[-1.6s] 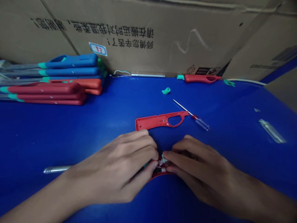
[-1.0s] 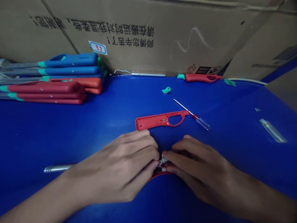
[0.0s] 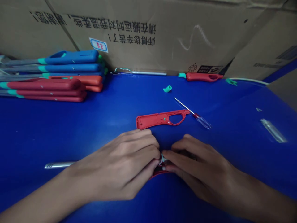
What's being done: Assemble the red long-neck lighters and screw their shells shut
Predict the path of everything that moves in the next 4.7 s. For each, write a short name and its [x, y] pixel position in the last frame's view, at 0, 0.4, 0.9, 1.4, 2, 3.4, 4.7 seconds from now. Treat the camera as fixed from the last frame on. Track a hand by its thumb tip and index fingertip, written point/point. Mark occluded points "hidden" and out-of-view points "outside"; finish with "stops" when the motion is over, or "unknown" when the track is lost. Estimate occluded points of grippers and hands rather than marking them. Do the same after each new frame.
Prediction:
left hand: [157, 159]/[157, 168] [157, 159]/[157, 167] [157, 166]/[161, 165] [159, 163]/[162, 164] [159, 170]/[159, 165] [160, 169]/[159, 166] [158, 169]/[164, 158]
right hand: [172, 164]/[162, 160] [171, 165]/[162, 161] [175, 165]/[165, 160] [174, 167]/[167, 162] [174, 166]/[171, 166] [179, 164]/[168, 163] [174, 161]/[166, 162]

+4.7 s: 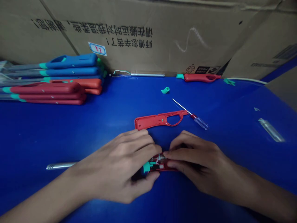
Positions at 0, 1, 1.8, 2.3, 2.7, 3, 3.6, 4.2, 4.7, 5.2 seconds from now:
red long-neck lighter body: [155, 164] [155, 160] [154, 157] [154, 151] [154, 152] [154, 151] [156, 151] [155, 155] stops
red lighter shell half: [160, 120] [160, 120] [160, 120] [160, 120] [162, 114] [162, 115] [169, 123] [167, 195] [159, 143] [171, 147]
left hand: [155, 169]/[161, 159] [151, 174]/[158, 153] [144, 169]/[143, 155] [144, 163]/[146, 146] [118, 150]/[121, 146] [120, 149]/[116, 152] [121, 149]/[119, 153] [183, 204]/[175, 185] [170, 182]/[155, 116] [123, 153]/[142, 148]
right hand: [171, 161]/[163, 163] [181, 165]/[177, 162] [183, 144]/[179, 131] [187, 122]/[182, 121] [193, 121]/[190, 122] [192, 123]/[188, 124] [206, 114]/[206, 112] [192, 138]/[186, 124] [171, 186]/[166, 144] [187, 156]/[182, 142]

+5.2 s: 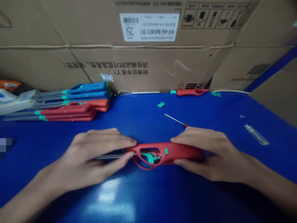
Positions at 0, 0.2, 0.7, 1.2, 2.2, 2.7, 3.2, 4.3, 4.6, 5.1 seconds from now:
red long-neck lighter body: [154, 159] [156, 159] [154, 160] [152, 149] [152, 147] [151, 147] [152, 147] [150, 149] [152, 153] [155, 160]
red lighter shell half: [166, 152] [165, 154] [161, 156] [159, 147] [158, 145] [158, 145] [158, 145] [157, 149] [161, 159] [161, 169]
left hand: [128, 157]/[141, 150] [124, 157]/[140, 149] [128, 158]/[135, 155] [129, 150]/[135, 147] [128, 148]/[134, 146] [128, 148]/[134, 146] [129, 148]/[133, 149] [132, 144]/[135, 142] [134, 147]/[139, 147] [136, 159]/[143, 153]
right hand: [177, 158]/[172, 146] [176, 164]/[172, 150] [176, 165]/[170, 153] [173, 154]/[167, 143] [171, 152]/[165, 141] [171, 152]/[165, 142] [171, 152]/[165, 142] [171, 157]/[172, 151] [167, 181]/[154, 154] [158, 184]/[149, 167]

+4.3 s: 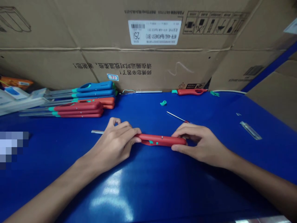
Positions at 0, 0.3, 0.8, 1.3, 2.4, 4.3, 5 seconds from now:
red long-neck lighter body: [154, 141] [155, 145] [157, 151] [157, 150] [158, 151] [163, 148] [166, 146]
red lighter shell half: [161, 140] [165, 147] [166, 155] [166, 154] [167, 154] [174, 148] [174, 144]
left hand: [139, 135]/[142, 134] [142, 137]/[146, 137] [145, 145]/[150, 142] [144, 143]/[149, 142] [142, 144]/[150, 143] [145, 144]/[150, 145] [152, 138]/[153, 142]
right hand: [174, 146]/[175, 142] [171, 164]/[159, 144] [163, 167]/[154, 156] [164, 171]/[157, 161] [165, 168]/[156, 159] [171, 156]/[161, 138] [182, 122]/[180, 122]

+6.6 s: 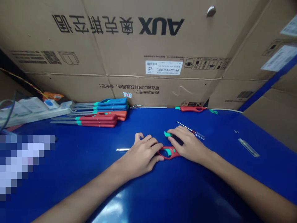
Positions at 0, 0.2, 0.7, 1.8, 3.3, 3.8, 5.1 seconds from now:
red long-neck lighter body: [171, 153] [171, 153] [168, 149] [172, 151] [175, 140] [175, 141] [172, 146]
red lighter shell half: [176, 151] [175, 152] [174, 147] [178, 150] [179, 143] [179, 143] [177, 149]
small green collar: [167, 134] [166, 135] [177, 131] [156, 140] [128, 111] [132, 115] [157, 135]
left hand: [163, 156]/[163, 148] [162, 153]/[162, 149] [160, 151]/[160, 146] [157, 143]/[159, 140] [129, 111]/[126, 111] [133, 114]/[132, 110] [159, 136]/[157, 133]
right hand: [169, 135]/[165, 134] [169, 138]/[165, 137] [179, 130]/[177, 133] [167, 161]/[164, 145] [172, 143]/[172, 143] [171, 143]/[172, 145] [168, 148]/[167, 152]

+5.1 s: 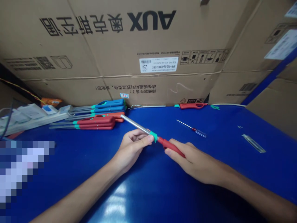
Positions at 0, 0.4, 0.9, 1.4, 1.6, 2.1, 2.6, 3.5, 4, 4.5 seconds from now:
red long-neck lighter body: [170, 147] [171, 150] [171, 157] [171, 164] [171, 165] [175, 170] [165, 143] [167, 142] [163, 155] [155, 149]
red lighter shell half: [175, 150] [176, 153] [175, 158] [179, 174] [180, 175] [182, 176] [171, 146] [173, 144] [168, 154] [162, 147]
small green collar: [154, 136] [156, 140] [157, 144] [157, 144] [156, 144] [157, 144] [147, 134] [148, 135] hidden hidden
left hand: [155, 137]/[153, 134] [158, 142]/[156, 137] [159, 145]/[157, 141] [158, 145]/[162, 145] [160, 145]/[165, 150] [161, 146]/[168, 146] [151, 133]/[151, 133] [167, 162]/[163, 168] [164, 158]/[159, 156] [154, 149]/[155, 142]
right hand: [166, 150]/[166, 154] [163, 151]/[169, 162] [161, 153]/[168, 164] [159, 152]/[163, 171] [159, 153]/[163, 172] [161, 150]/[162, 178] [164, 151]/[163, 148] [170, 147]/[163, 139] [166, 157]/[162, 152] [174, 144]/[168, 139]

